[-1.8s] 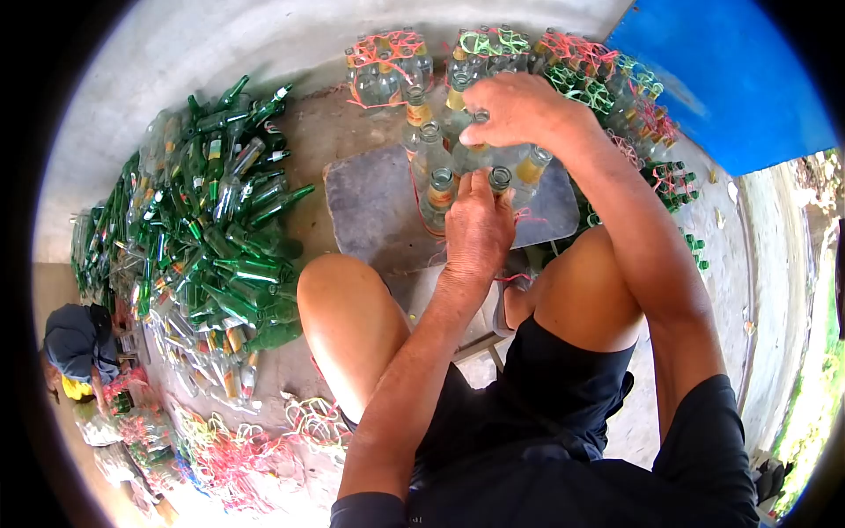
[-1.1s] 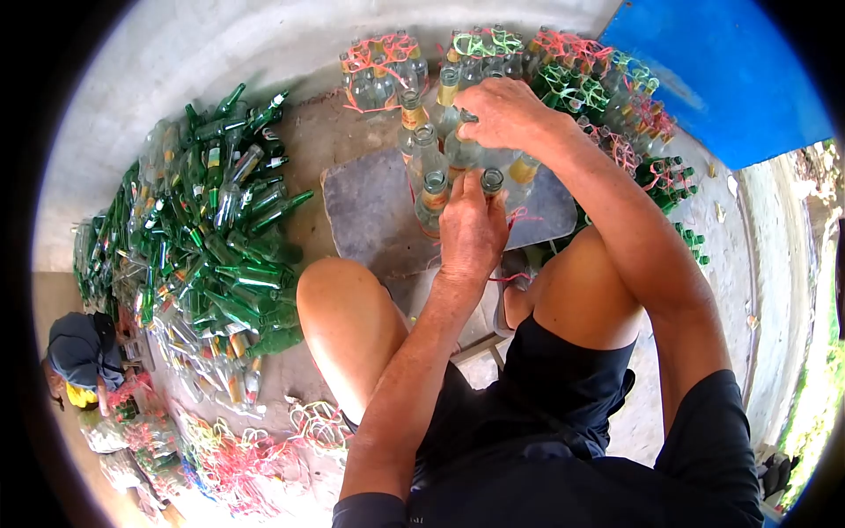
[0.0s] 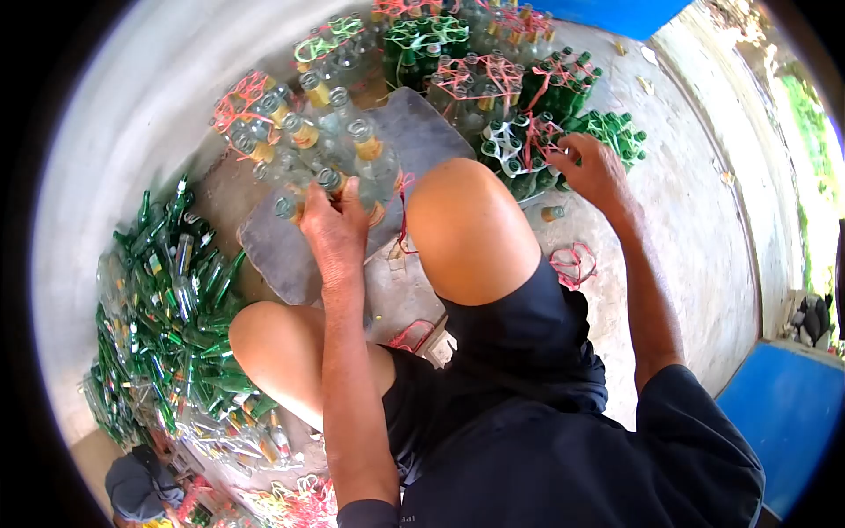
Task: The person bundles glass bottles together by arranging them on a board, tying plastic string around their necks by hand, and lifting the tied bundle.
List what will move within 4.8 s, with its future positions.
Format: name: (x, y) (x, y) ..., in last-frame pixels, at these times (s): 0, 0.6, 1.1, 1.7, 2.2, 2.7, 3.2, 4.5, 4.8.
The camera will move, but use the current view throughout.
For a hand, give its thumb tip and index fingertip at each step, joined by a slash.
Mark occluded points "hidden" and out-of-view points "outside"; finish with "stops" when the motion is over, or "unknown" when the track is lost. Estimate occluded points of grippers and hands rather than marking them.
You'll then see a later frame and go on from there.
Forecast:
clear glass bottle with yellow label: (536, 216) (535, 216) (569, 228) (426, 62) (234, 162) (248, 178) (271, 180) (293, 180) (299, 190)
left hand: (352, 181)/(337, 182) (355, 181)/(337, 183) (352, 184)/(335, 182) (349, 186)/(328, 185) (349, 189)/(322, 178) (345, 190)/(320, 182) (348, 202)/(321, 193) (358, 210)/(327, 206) (358, 206)/(330, 201)
right hand: (553, 160)/(563, 150) (547, 213)/(556, 208) (593, 215)/(602, 218) outside/(622, 2) (268, 41)/(302, 38) (251, 91)/(288, 65) (268, 84)/(298, 68) (286, 120)/(301, 110) (294, 148)/(304, 134)

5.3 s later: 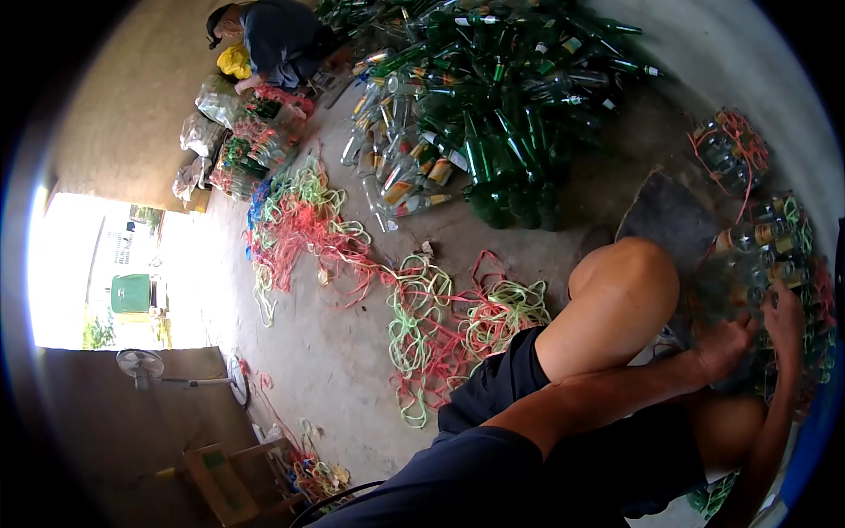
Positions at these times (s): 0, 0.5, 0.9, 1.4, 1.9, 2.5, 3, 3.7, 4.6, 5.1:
clear glass bottle with yellow label: (746, 286) (749, 292) (749, 291) (761, 307) stops
red plastic string: (742, 373) (742, 373) (742, 373) (742, 373) (742, 373) (741, 370) (744, 368) (763, 385) (790, 391) (796, 365)
left hand: (739, 347)/(747, 330) (743, 349)/(748, 331) (740, 346)/(747, 331) (744, 346)/(749, 331) (745, 353)/(758, 329) (735, 346)/(752, 324) (730, 346)/(746, 323) (733, 354)/(744, 342) (763, 382)/(777, 332) (775, 358)/(781, 324)
right hand: (769, 294)/(774, 284) (772, 290)/(774, 292) (771, 291)/(773, 288) (799, 324)/(805, 308) (759, 403)/(750, 403) (738, 375)/(729, 376) (730, 366)/(721, 368) (752, 386)/(744, 392) (784, 379)/(783, 393) (792, 350)/(796, 359)

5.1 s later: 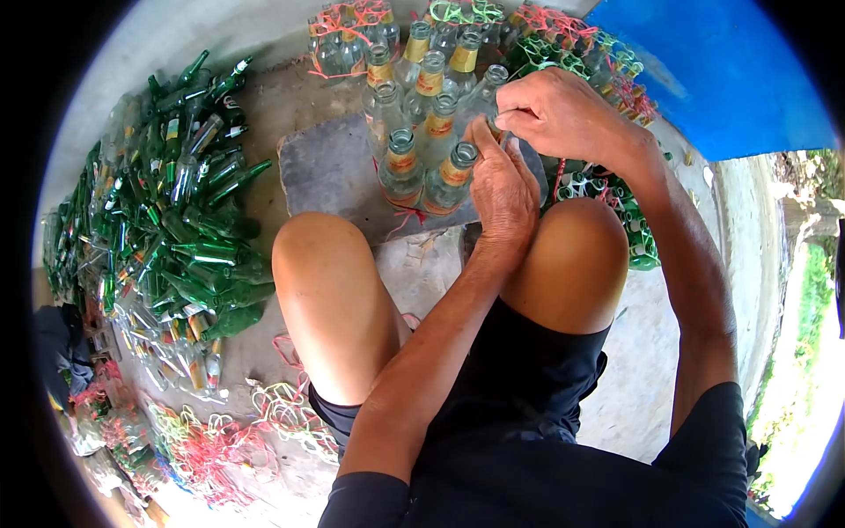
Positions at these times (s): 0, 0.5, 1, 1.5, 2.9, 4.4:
red plastic string: (503, 136) (490, 117) (514, 116) (520, 145) (528, 189) (635, 187)
left hand: (513, 142)/(475, 112) (506, 143)/(483, 117) (505, 140)/(487, 117) (507, 136)/(488, 115) (520, 194)/(513, 142) (507, 188)/(503, 186)
right hand: (513, 115)/(533, 113) (492, 97)/(515, 94) (518, 107)/(542, 116) (529, 144)/(542, 144) (536, 177)/(551, 180) (713, 153)/(720, 161)

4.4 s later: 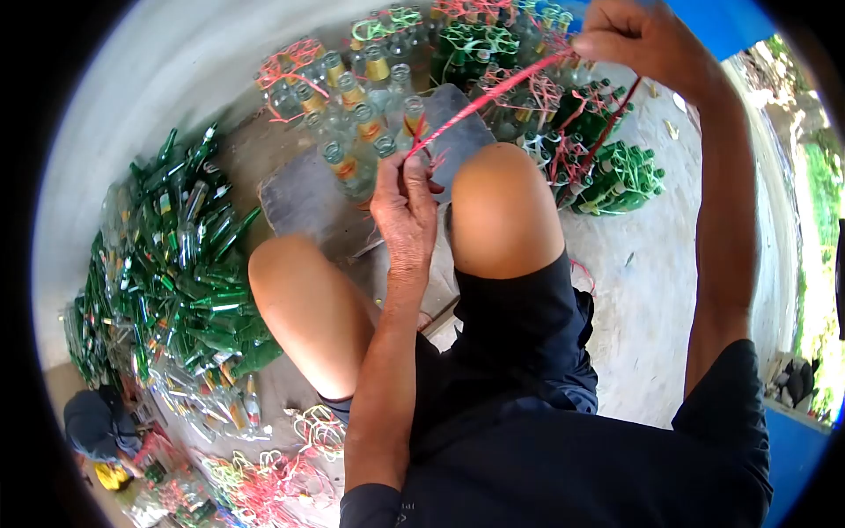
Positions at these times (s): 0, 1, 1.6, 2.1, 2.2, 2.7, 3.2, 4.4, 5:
red plastic string: (478, 103) (318, 115) (302, 138) (310, 138) (312, 136) (312, 139) (316, 139) (354, 167) (368, 164)
left hand: (417, 158)/(420, 158) (337, 177)/(358, 180) (319, 173)/(338, 172) (322, 167)/(342, 170) (322, 167)/(342, 170) (324, 166)/(345, 170) (325, 168)/(346, 170) (356, 167)/(375, 175) (435, 161)/(405, 139)
right hand: (584, 44)/(602, 50) (308, 38)/(317, 35) (278, 89)/(289, 78) (301, 76)/(309, 64) (306, 69)/(317, 57) (317, 50)/(338, 39) (332, 47)/(350, 47) (387, 54)/(387, 59) (419, 77)/(420, 79)

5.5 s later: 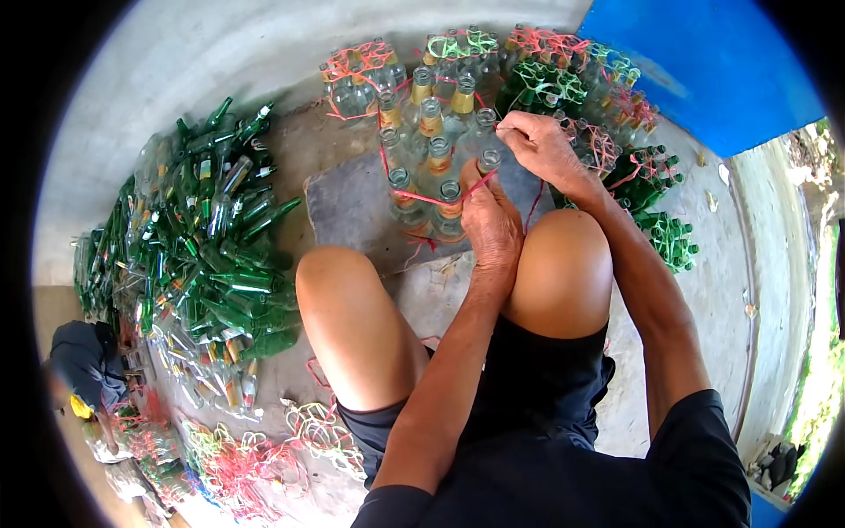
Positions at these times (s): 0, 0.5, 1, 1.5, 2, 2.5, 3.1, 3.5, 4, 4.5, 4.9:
left hand: (491, 173)/(475, 158) (492, 174)/(474, 159) (492, 175)/(479, 163) (502, 181)/(480, 169) (511, 188)/(490, 179) (504, 188)/(497, 182) (487, 180)/(474, 168) (487, 183)/(466, 161) (488, 180)/(472, 164) (491, 178)/(480, 164) (498, 177)/(488, 173)
right hand: (501, 132)/(502, 131) (506, 142)/(508, 143) (510, 172)/(516, 174) (506, 184)/(510, 186) (500, 193)/(509, 191) (486, 187)/(478, 180) (471, 157)/(475, 148) (470, 156)/(474, 143) (472, 145)/(482, 138) (506, 163)/(508, 164) (512, 182)/(514, 181)

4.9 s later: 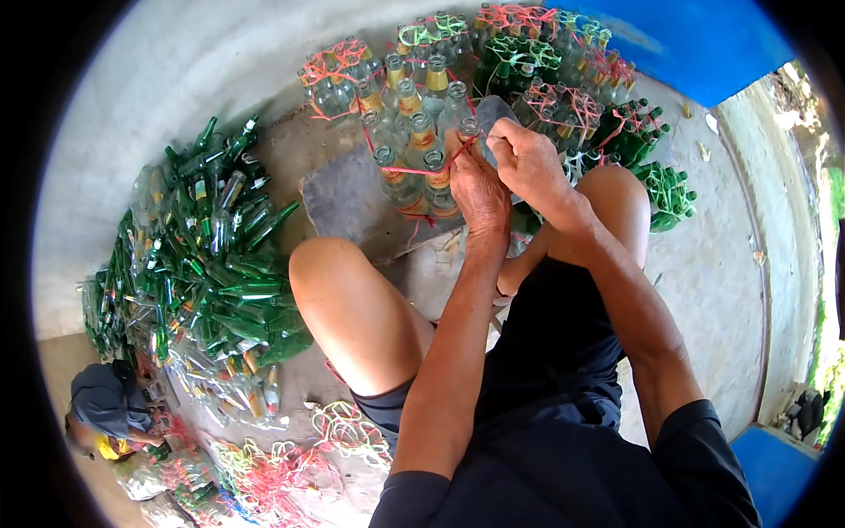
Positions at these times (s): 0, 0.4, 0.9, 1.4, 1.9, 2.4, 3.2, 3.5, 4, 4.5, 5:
left hand: (482, 140)/(472, 138) (485, 173)/(469, 156) (478, 169)/(492, 174) (455, 169)/(460, 185) (453, 166)/(458, 174) (452, 168)/(468, 180) (459, 163)/(479, 167) (458, 164)/(480, 169) (458, 165)/(480, 172) (459, 164)/(481, 175) (453, 179)/(471, 185)
right hand: (495, 141)/(497, 140) (504, 169)/(505, 170) (504, 217)/(502, 213) (477, 129)/(457, 131) (460, 149)/(461, 149) (446, 143)/(443, 139) (420, 97)/(427, 92) (426, 98)/(418, 90) (427, 124)/(399, 113) (418, 124)/(395, 113) (423, 126)/(404, 118)

